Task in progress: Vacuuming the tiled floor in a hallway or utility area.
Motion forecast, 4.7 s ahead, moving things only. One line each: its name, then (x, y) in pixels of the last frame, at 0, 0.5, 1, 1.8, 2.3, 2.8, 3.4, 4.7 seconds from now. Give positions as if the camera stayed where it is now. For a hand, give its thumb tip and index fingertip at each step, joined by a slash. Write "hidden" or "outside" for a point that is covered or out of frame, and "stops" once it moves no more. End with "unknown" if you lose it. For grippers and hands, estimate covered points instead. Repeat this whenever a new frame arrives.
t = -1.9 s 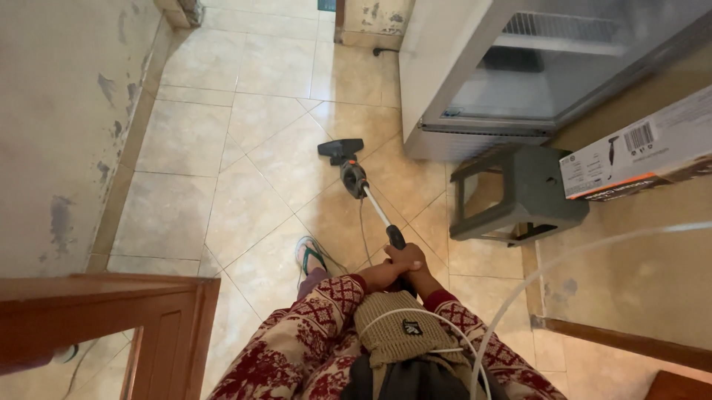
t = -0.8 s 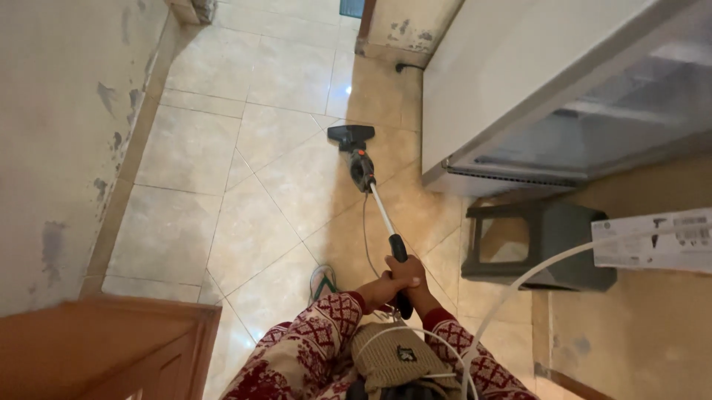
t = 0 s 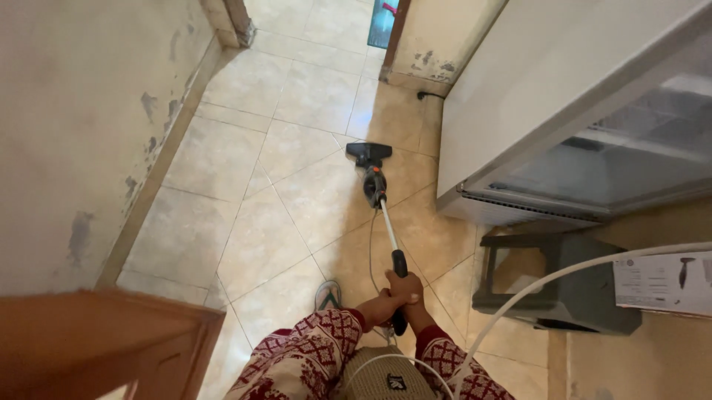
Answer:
black corded stick vacuum cleaner: (376, 191) (374, 250) (366, 280) (352, 280) (349, 260) (352, 238) (363, 204) (380, 245)
left hand: (416, 296)/(392, 293) (435, 359)/(409, 350) (436, 363)/(441, 377) (430, 363)/(436, 362) (430, 343)/(435, 346) (425, 322)/(429, 322) (441, 279)/(427, 275) (454, 340)/(429, 330)
right hand: (388, 270)/(394, 286) (398, 322)/(406, 342) (397, 333)/(404, 345) (440, 392)/(446, 396) (394, 315)/(401, 318) (394, 299)/(397, 289) (406, 255)/(418, 263) (419, 318)/(428, 315)

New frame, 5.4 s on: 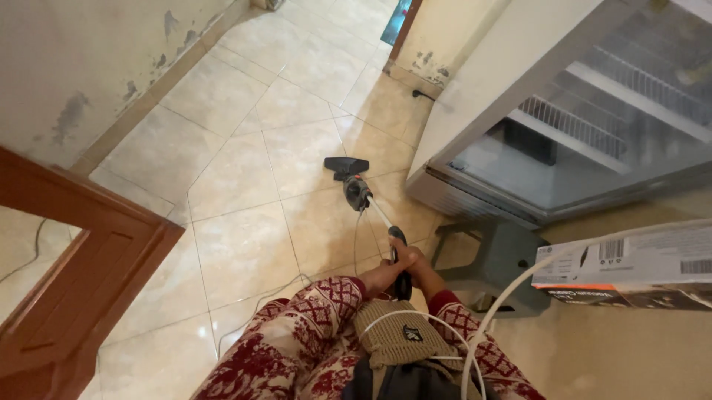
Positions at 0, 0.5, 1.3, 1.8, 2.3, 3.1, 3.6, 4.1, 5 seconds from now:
black corded stick vacuum cleaner: (360, 196) (360, 204) (363, 248) (364, 228) (363, 218) (362, 250) (353, 277) (334, 312) (318, 364)
left hand: (412, 254)/(395, 267) (389, 262)/(381, 266) (393, 294)/(388, 301) (390, 284)/(366, 282) (386, 278)/(361, 278) (385, 323)/(362, 316) (375, 339)/(352, 332) (352, 386)/(330, 372) outside
right hand: (392, 237)/(391, 258) (373, 244)/(380, 226) (365, 275)/(377, 257) (364, 262)/(377, 244) (361, 259)/(374, 242) (361, 295)/(374, 276) (353, 309)/(368, 290) (335, 346)/(352, 327) outside/(338, 378)

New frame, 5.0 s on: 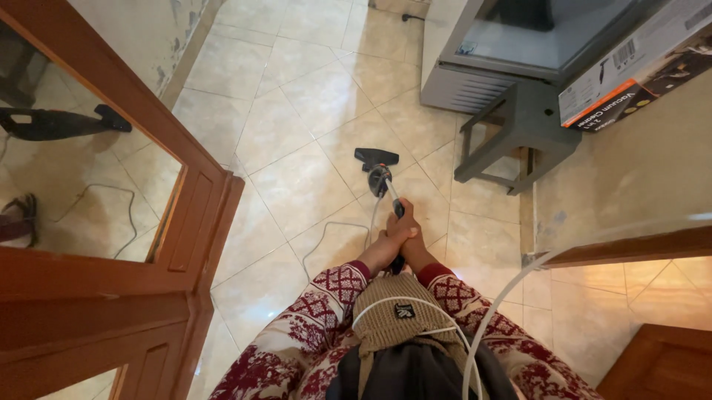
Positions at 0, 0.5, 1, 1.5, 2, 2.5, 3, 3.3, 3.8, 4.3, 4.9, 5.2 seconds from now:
black corded stick vacuum cleaner: (382, 183) (383, 157) (391, 113) (394, 86) (394, 93) (389, 131) (383, 140) (381, 128) (390, 85) (398, 61) (407, 38) (412, 22)
left hand: (413, 228)/(392, 235) (412, 195)/(394, 207) (419, 155)/(395, 166) (420, 132)/(398, 151) (418, 146)/(396, 152) (406, 188)/(392, 197) (390, 191)/(370, 196) (385, 174)/(368, 183) (391, 128)/(373, 143) (400, 104)/(383, 124) (416, 72)/(388, 93) (420, 59)/(397, 82)
right hand: (390, 215)/(402, 200) (390, 187)/(402, 173) (398, 149)/(410, 135) (399, 132)/(409, 118) (394, 146)/(405, 130) (385, 183)/(398, 167) (371, 181)/(388, 166) (366, 168)/(383, 154) (373, 127)/(388, 115) (381, 106)/(396, 95) (397, 74)/(412, 64) (403, 58)/(417, 50)

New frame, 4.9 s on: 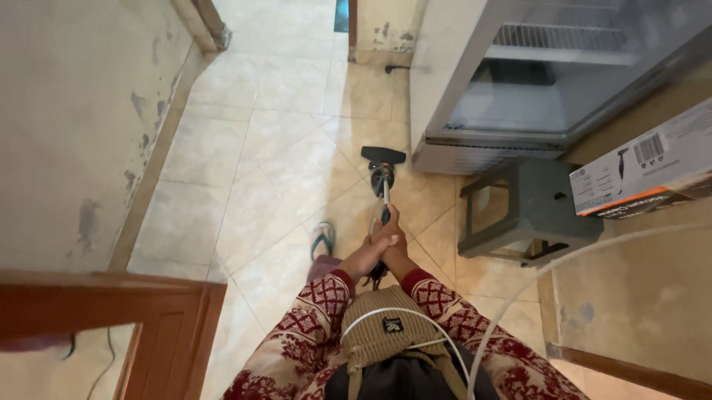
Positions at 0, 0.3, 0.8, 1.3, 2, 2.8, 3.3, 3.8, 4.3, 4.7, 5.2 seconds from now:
black corded stick vacuum cleaner: (383, 183) (386, 164) (397, 106) (403, 70) (406, 53) (402, 95) (399, 135) (398, 182) (400, 231) (394, 255) (387, 279)
left hand: (395, 236)/(370, 238) (399, 217)/(379, 221) (427, 165)/(404, 179) (455, 136)/(427, 152) (457, 114)/(431, 132) (456, 164)/(424, 177) (441, 206)/(411, 215) (425, 242)/(413, 252) (422, 301)/(398, 298) (420, 334)/(407, 324) (409, 348)/(382, 341)
right hand: (377, 221)/(393, 203) (381, 203)/(396, 187) (400, 158)/(414, 147) (425, 139)/(436, 124) (430, 124)/(440, 111) (423, 168)/(436, 152) (411, 194)/(424, 179) (400, 231)/(416, 213) (398, 281)/(415, 264) (397, 308)/(413, 289) (394, 308)/(407, 291)

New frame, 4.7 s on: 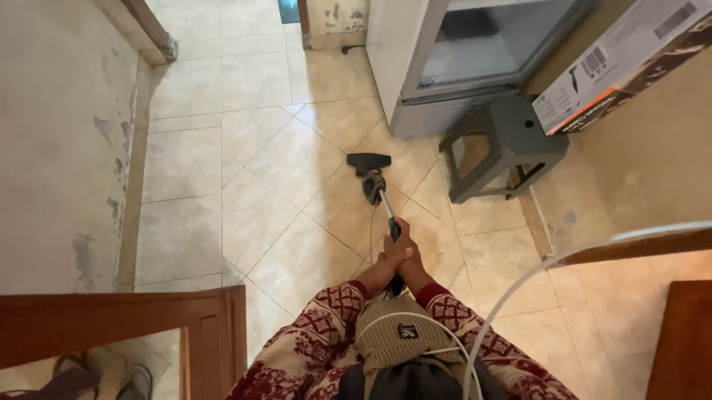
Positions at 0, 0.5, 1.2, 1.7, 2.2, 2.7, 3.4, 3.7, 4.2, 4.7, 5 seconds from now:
black corded stick vacuum cleaner: (375, 190) (372, 211) (365, 211) (367, 194) (366, 166) (361, 134) (357, 166) (356, 202) (358, 238) (352, 255) (354, 249)
left hand: (410, 247)/(399, 250) (402, 255)/(380, 266) (360, 260)/(350, 265) (348, 256)/(340, 262) (345, 238)/(339, 243) (342, 212)/(335, 214) (346, 251)/(338, 252) (344, 294)/(337, 295) (343, 325)/(338, 328) (330, 337)/(322, 349) (329, 327)/(320, 338)
right hand: (387, 236)/(398, 218) (384, 238)/(393, 223) (374, 253)/(355, 225) (340, 241)/(334, 237) (340, 223)/(336, 220) (335, 202)/(335, 194) (340, 239)/(332, 229) (338, 279)/(331, 271) (336, 309)/(330, 297) (328, 326)/(316, 309) (328, 319)/(315, 299)

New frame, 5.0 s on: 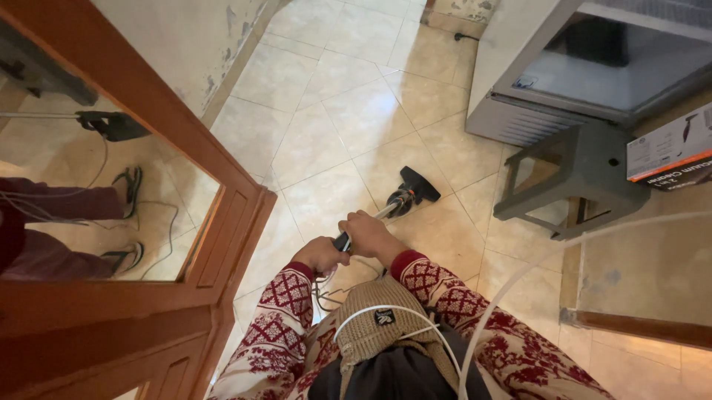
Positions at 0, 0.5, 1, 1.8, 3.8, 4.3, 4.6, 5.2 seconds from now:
black corded stick vacuum cleaner: (399, 203) (418, 175) (436, 152) (465, 129) (412, 214) (425, 189) (440, 170) (452, 166)
left hand: (347, 261)/(335, 267) (363, 233)/(353, 237) (380, 209)/(372, 211) (415, 188)/(410, 190) (393, 252)/(380, 259) (410, 249)/(402, 249) (422, 239)/(413, 232) (442, 258)/(432, 257)
right hand: (348, 256)/(345, 233) (364, 225)/(361, 207) (382, 202)/(379, 185) (415, 181)/(414, 168) (397, 246)/(394, 246) (393, 223)/(425, 210) (412, 212)/(438, 195) (426, 229)/(458, 207)

